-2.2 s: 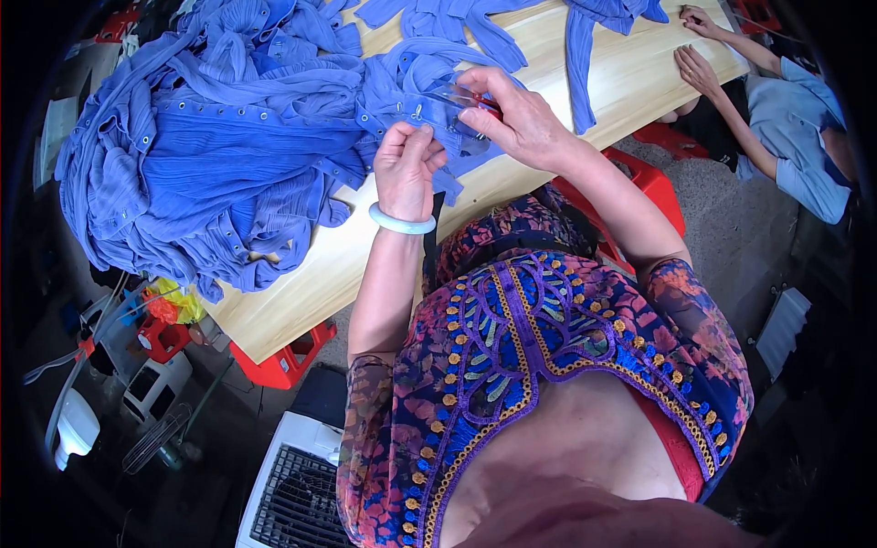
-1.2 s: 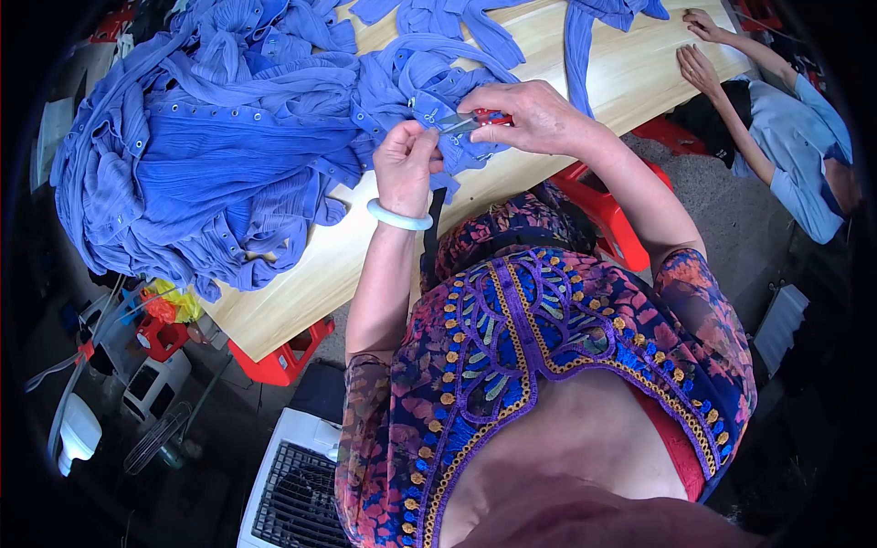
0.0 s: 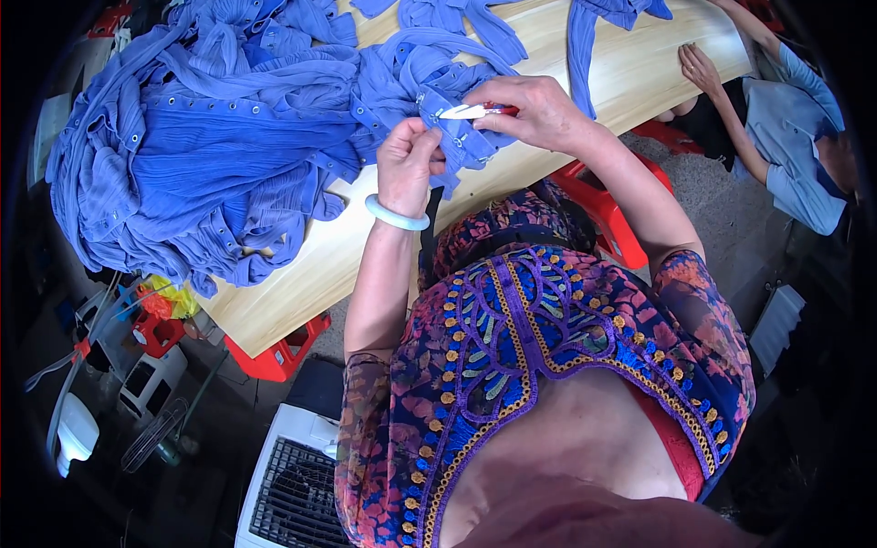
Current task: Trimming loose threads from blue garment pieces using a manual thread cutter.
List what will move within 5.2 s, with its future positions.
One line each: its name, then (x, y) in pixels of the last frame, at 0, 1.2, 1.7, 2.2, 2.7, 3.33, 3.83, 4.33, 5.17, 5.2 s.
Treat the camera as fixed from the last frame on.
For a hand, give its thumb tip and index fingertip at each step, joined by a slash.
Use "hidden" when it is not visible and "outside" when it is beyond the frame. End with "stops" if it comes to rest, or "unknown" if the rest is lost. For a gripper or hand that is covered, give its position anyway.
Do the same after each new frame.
red-handled thread snips: (478, 111) (457, 129) (492, 116) (459, 118) (474, 111) (480, 116) (493, 115) (477, 126) (416, 104) (414, 103)
blue ribbed garment: (429, 99) (431, 97) (432, 100) (433, 96) (430, 95) (429, 98) (431, 102) (427, 101) (368, 118) (367, 116)
left hand: (436, 128)/(441, 129) (443, 129)/(447, 130) (432, 124)/(435, 127) (439, 127)/(445, 128) (431, 122)/(436, 124) (421, 120)/(426, 121) (415, 120)/(420, 121) (418, 122)/(423, 123) (305, 137)/(307, 134) (305, 136)/(307, 133)
right hand: (484, 124)/(476, 103) (464, 135)/(468, 117) (471, 122)/(479, 128) (458, 131)/(467, 120) (458, 126)/(465, 127) (459, 130)/(468, 131) (488, 124)/(489, 105) (477, 144)/(476, 118) (410, 130)/(415, 95) (409, 131)/(414, 95)

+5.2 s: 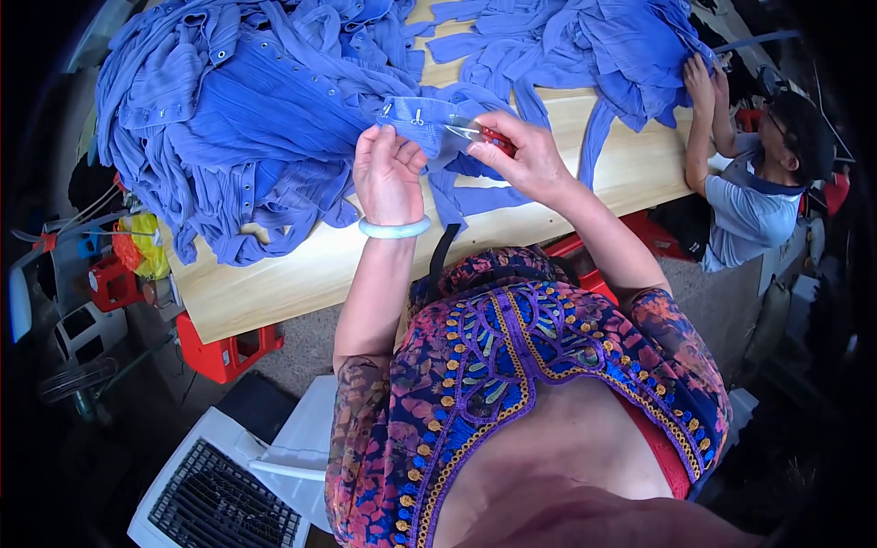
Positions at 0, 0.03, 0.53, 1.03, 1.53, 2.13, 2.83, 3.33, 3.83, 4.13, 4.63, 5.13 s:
red-handled thread snips: (481, 134) (481, 133) (485, 121) (504, 97) (491, 146) (482, 135) (487, 135) (487, 118) (504, 108) (508, 104) (510, 121) (490, 147)
blue ribbed garment: (441, 132) (441, 130) (458, 133) (476, 134) (457, 132) (455, 129) (454, 132) (460, 143) (468, 144) (469, 143) (467, 139) (467, 133)
left hand: (386, 125)/(387, 124) (386, 125)/(387, 124) (411, 121)/(411, 120) (440, 121)/(440, 122) (415, 131)/(416, 128) (418, 129)/(417, 127) (416, 136)/(418, 133) (398, 138)/(411, 130) (414, 128)/(442, 122) (443, 145)/(457, 129) (434, 134)/(435, 115) (432, 135)/(435, 118)
right hand: (472, 151)/(480, 128) (472, 151)/(479, 128) (469, 131)/(479, 92) (488, 124)/(484, 104) (490, 159)/(495, 133) (481, 151)/(490, 126) (484, 146)/(491, 126) (476, 135)/(464, 111) (486, 131)/(470, 111) (488, 122)/(474, 105) (500, 136)/(507, 113) (487, 164)/(493, 138)

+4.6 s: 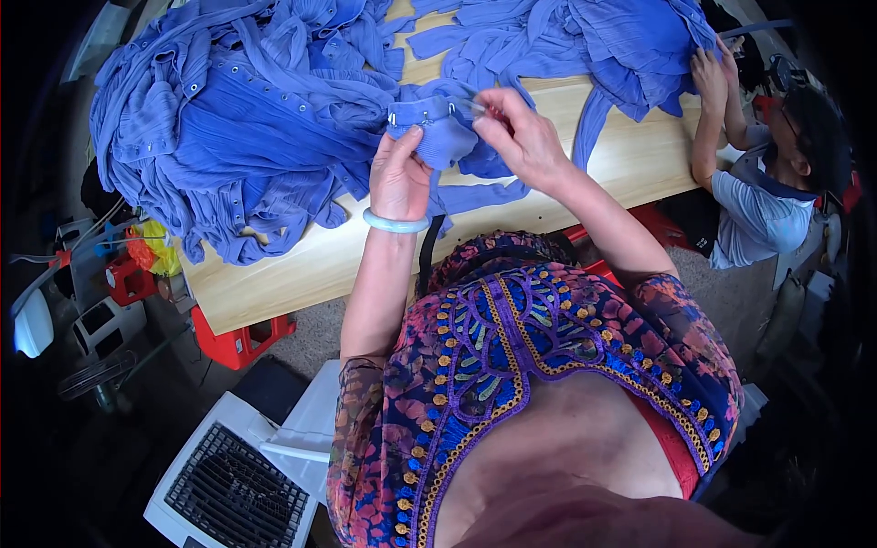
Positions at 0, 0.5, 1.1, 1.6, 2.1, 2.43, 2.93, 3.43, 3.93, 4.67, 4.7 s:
red-handled thread snips: (488, 111) (469, 138) (465, 137) (476, 122) (463, 131) (470, 105) (493, 98) (497, 113) (475, 144) stops
left hand: (413, 130)/(415, 110) (410, 131)/(414, 113) (411, 134)/(420, 124) (412, 133)/(422, 121) (439, 143)/(435, 129) (438, 141)/(431, 123) (445, 139)/(437, 126) (432, 130)/(423, 123) (427, 133)/(420, 127) stops
right hand: (477, 126)/(485, 103) (467, 155)/(473, 129) (461, 153)/(468, 130) (465, 133)/(475, 102) (456, 139)/(457, 121) (454, 129)/(451, 109) (471, 118)/(467, 102) (495, 123)/(496, 107) (471, 160)/(479, 139) stops

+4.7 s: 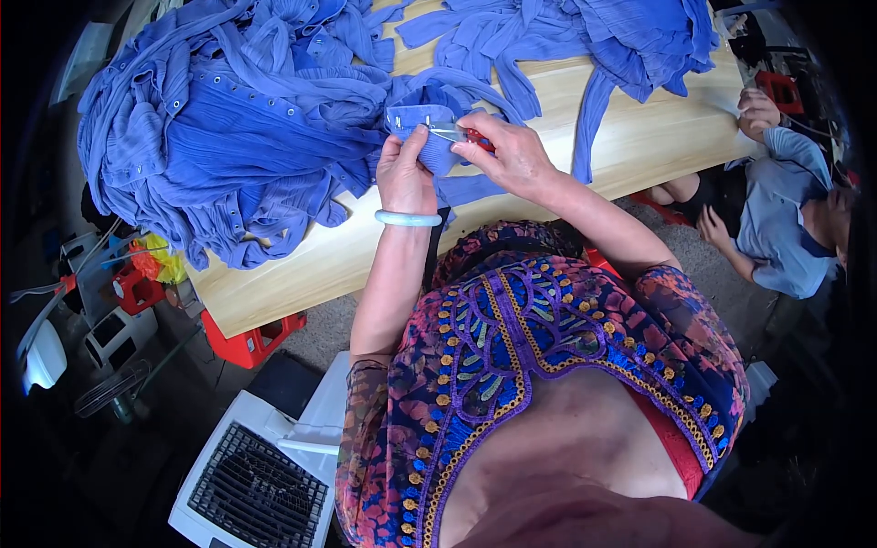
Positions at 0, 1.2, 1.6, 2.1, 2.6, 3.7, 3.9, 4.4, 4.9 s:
red-handled thread snips: (463, 134) (478, 105) (483, 120) (478, 111) (468, 134) (450, 116) (457, 104) (449, 105) (455, 114)
blue ribbed garment: (440, 121) (450, 131) (441, 127) (443, 124) (441, 118) (441, 144) (440, 144) (448, 144) (438, 137)
left hand: (420, 126)/(413, 125) (424, 134)/(433, 123) (390, 132)/(414, 114) (403, 138)/(414, 126) (423, 144)/(431, 145) (401, 173)/(410, 142) (395, 176)/(404, 144) (416, 154)/(433, 152) (412, 144)/(419, 144)
right hand: (460, 150)/(466, 127) (459, 109)/(459, 95) (472, 105)/(458, 123) (460, 129)/(460, 125) (451, 145)/(451, 136) (443, 137)/(428, 129) (446, 130)/(442, 128) (442, 131)/(435, 127) (454, 129)/(458, 107)

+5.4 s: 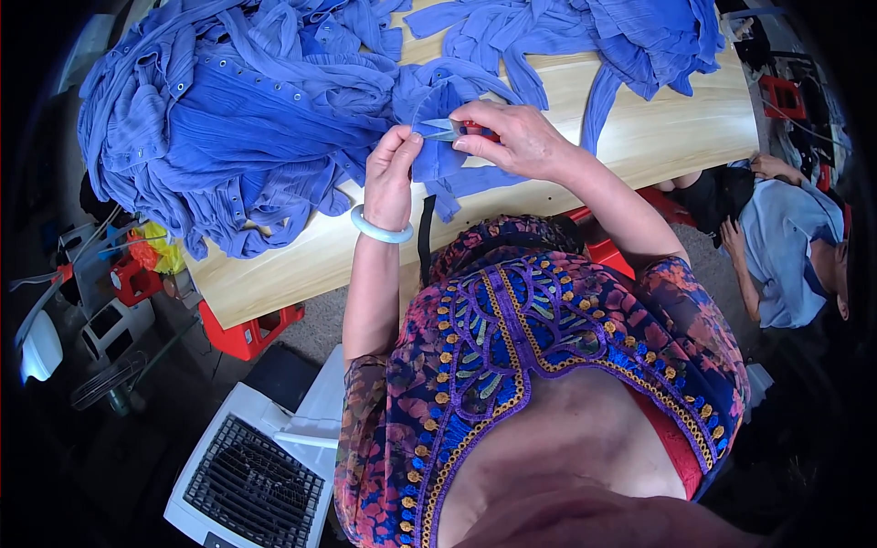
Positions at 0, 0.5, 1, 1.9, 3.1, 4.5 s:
red-handled thread snips: (458, 130) (462, 127) (456, 93) (432, 106) (508, 96) (484, 131)
blue ribbed garment: (444, 118) (446, 117) (455, 133) (463, 131) (459, 135) (452, 120)
left hand: (415, 133)/(426, 135) (410, 136)/(420, 134) (380, 163)/(394, 159) (455, 163)/(459, 151) (427, 151)/(437, 136) (433, 134)/(427, 114)
right hand: (463, 146)/(461, 122) (468, 137)/(468, 119) (464, 108)/(445, 86) (445, 121)/(446, 114) (491, 100)/(493, 81) (485, 148)/(482, 121)

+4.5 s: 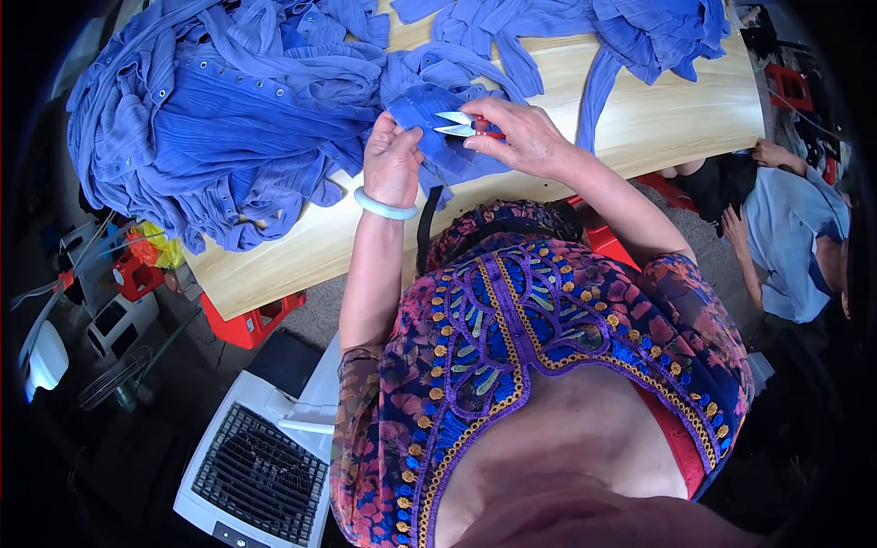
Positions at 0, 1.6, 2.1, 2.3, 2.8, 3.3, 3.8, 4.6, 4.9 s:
red-handled thread snips: (471, 125) (467, 149) (465, 149) (468, 144) (470, 155) (468, 162) (466, 164) (487, 127) (463, 167)
left hand: (418, 128)/(412, 106) (422, 145)/(419, 122) (429, 147)/(426, 126) (422, 146)/(419, 125) (407, 143)/(404, 124) (406, 141)/(402, 123) (406, 142)/(404, 122) (412, 143)/(425, 129) (415, 139)/(427, 131)
right hand: (473, 143)/(470, 114) (472, 162)/(467, 138) (468, 163)/(465, 140) (468, 158)/(466, 136) (471, 169)/(468, 145) (470, 176)/(465, 150) (467, 177)/(464, 152) (474, 142)/(475, 122) (463, 172)/(464, 148)

